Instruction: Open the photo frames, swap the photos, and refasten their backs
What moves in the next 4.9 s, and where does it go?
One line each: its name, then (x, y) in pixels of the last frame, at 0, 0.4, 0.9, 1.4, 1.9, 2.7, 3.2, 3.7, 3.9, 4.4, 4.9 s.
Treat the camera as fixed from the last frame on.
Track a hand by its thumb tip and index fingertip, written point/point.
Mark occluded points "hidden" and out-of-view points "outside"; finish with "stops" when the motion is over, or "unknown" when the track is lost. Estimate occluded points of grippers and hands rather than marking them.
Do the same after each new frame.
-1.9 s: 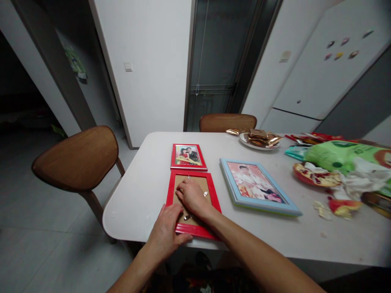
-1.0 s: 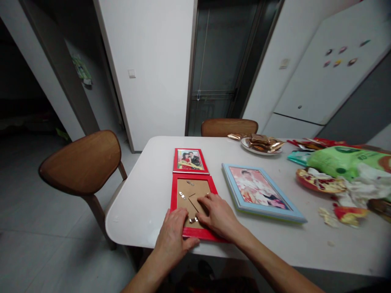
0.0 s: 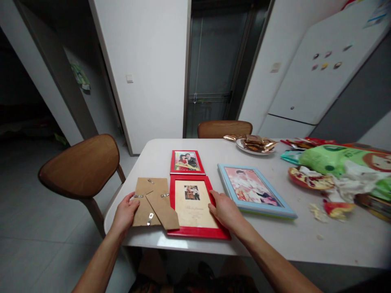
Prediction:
brown frame backing board: (153, 203) (157, 203) (147, 205) (147, 205) (147, 205) (147, 205) (147, 205) (147, 205) (147, 205) (145, 204) (166, 197)
purple wedding photo: (194, 203) (199, 203) (195, 194) (163, 198) (165, 201) (177, 192) (197, 200) (197, 202) stops
left hand: (141, 200)/(138, 192) (141, 199)/(138, 189) (210, 217)/(212, 193) (145, 205)/(142, 192) (146, 213)/(146, 201) (169, 193)/(166, 183) (182, 216)/(180, 199) (187, 223)/(186, 206) (174, 221)/(174, 203) (144, 236)/(143, 214) (171, 222)/(166, 201)
right hand: (212, 203)/(210, 193) (217, 199)/(215, 182) (210, 189)/(216, 176) (214, 200)/(211, 192) (205, 199)/(202, 188) (188, 191)/(185, 185) (207, 194)/(202, 184) (205, 192)/(207, 190) (207, 193)/(209, 192) (149, 234)/(153, 215) (186, 220)/(180, 201)

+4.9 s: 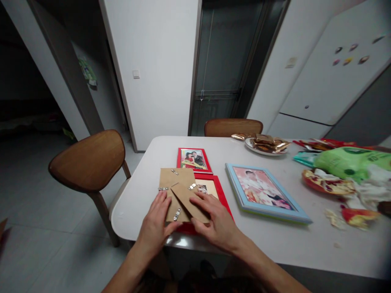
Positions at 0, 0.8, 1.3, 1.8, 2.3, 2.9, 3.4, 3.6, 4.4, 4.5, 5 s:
brown frame backing board: (181, 196) (206, 199) (205, 200) (207, 199) (205, 199) (202, 198) (201, 198) (200, 198) (200, 199) (201, 199) (200, 203)
left hand: (177, 220)/(173, 198) (200, 226)/(195, 208) (203, 237)/(194, 208) (204, 236)/(195, 210) (200, 238)/(196, 218) (199, 237)/(195, 221) (199, 237)/(195, 221) (199, 237)/(195, 220) (199, 239)/(193, 225) stops
right hand: (194, 219)/(188, 199) (217, 215)/(212, 202) (212, 201)/(212, 200) (204, 231)/(198, 224) (188, 198)/(185, 198) (186, 195)/(185, 196) (185, 195)/(186, 197) (185, 196)/(185, 198) (187, 193)/(186, 195) (187, 194)/(185, 196) (196, 179)/(197, 181)

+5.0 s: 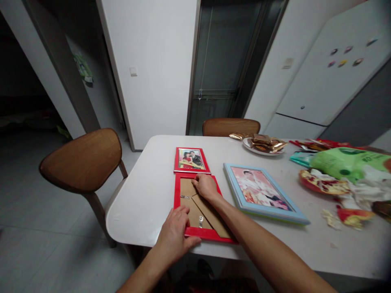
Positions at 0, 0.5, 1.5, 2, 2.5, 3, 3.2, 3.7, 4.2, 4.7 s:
red picture frame: (202, 206) (202, 206) (204, 190) (259, 181) (263, 184) stops
brown frame backing board: (199, 205) (200, 205) (204, 190) hidden hidden hidden hidden hidden hidden hidden
red picture frame: (192, 160) (192, 160) (192, 160) (192, 160) (192, 160) (193, 158) (195, 172) (196, 203) (188, 176) (182, 189)
brown frame backing board: hidden hidden hidden hidden hidden hidden hidden hidden (190, 183) (182, 188)
photo of couple with red dress: (192, 159) (192, 159) (192, 159) (192, 159) (192, 159) (193, 157) (195, 170) (196, 201) hidden hidden
left hand: (198, 243)/(192, 228) (198, 243)/(192, 228) (196, 218)/(190, 219) (240, 189)/(222, 169) (245, 198)/(240, 185) (205, 179)/(201, 168) (205, 198)/(200, 185) (199, 250)/(204, 239) (178, 189)/(175, 179) (162, 201)/(160, 192)
right hand: (194, 180)/(195, 182) (192, 180)/(193, 182) (223, 191)/(212, 189) unknown

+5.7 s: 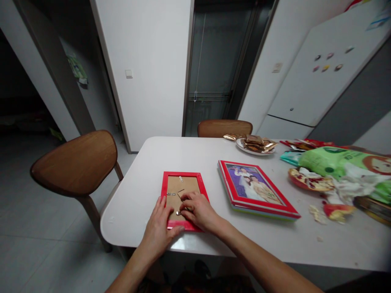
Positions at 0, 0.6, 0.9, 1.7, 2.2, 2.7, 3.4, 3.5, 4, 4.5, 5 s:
brown frame backing board: (185, 197) (185, 198) (186, 199) (185, 198) (186, 198) (187, 198) (152, 196) (144, 198) (147, 202) (141, 203) (141, 203)
photo of couple with red dress: hidden hidden hidden hidden hidden hidden (187, 198) (187, 198) (189, 198) (186, 187) (158, 197)
left hand: (181, 226)/(175, 211) (178, 230)/(175, 224) (178, 231)/(174, 224) (179, 231)/(175, 223) (178, 231)/(174, 222) (179, 230)/(178, 216) (137, 200)/(135, 192) (131, 201)/(129, 194) (139, 202)/(138, 193) (191, 209)/(199, 195) (141, 208)/(141, 197)
right hand: (183, 209)/(181, 209) (196, 193)/(195, 196) (201, 192)/(197, 195) (177, 184)/(178, 185) (181, 184)/(177, 179) (190, 206)/(188, 191) (198, 197)/(197, 187) (203, 198)/(203, 189) (209, 197)/(209, 180) (203, 188)/(209, 173) (208, 197)/(206, 189)

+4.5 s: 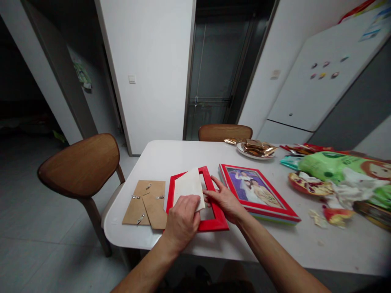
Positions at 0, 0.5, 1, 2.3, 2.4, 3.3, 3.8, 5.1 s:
brown frame backing board: (146, 203) (146, 203) (146, 203) (146, 203) (146, 203) (146, 203) (142, 201) (193, 201)
photo of couple with red dress: (189, 190) (161, 199) (163, 201) (192, 201) (192, 201) (192, 203) (192, 203) hidden
left hand: (193, 211)/(201, 198) (145, 209)/(144, 199) (152, 214)/(151, 203) (181, 225)/(181, 209) (181, 225)/(182, 211) (136, 230)/(135, 212) (140, 224)/(137, 204) (191, 226)/(188, 211)
right hand: (205, 191)/(210, 176) (209, 200)/(207, 192) (186, 200)/(184, 187) (205, 194)/(198, 186) (204, 192)/(198, 186) (140, 234)/(148, 212) (153, 220)/(147, 196) (206, 223)/(199, 213)

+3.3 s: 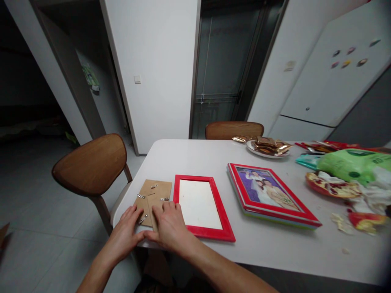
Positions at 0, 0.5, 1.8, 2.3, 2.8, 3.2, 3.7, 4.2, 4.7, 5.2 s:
brown frame backing board: (152, 203) (148, 201) (200, 201) (200, 202) (200, 203) (198, 203) (198, 204) (199, 203) (199, 202) (202, 204)
left hand: (143, 229)/(142, 211) (147, 223)/(143, 204) (199, 227)/(195, 212) (201, 241)/(194, 216) (197, 239)/(194, 224) (197, 240)/(193, 227) (198, 241)/(193, 227) (198, 241)/(193, 226) (198, 239)/(194, 223) (198, 240)/(194, 226)
right hand: (147, 233)/(154, 211) (159, 220)/(153, 195) (214, 224)/(207, 214) (214, 201)/(211, 202) (202, 195)/(198, 190) (190, 183)/(191, 186) (192, 178)/(194, 180) (184, 198)/(184, 204) (198, 220)/(194, 224) (203, 240)/(198, 231)

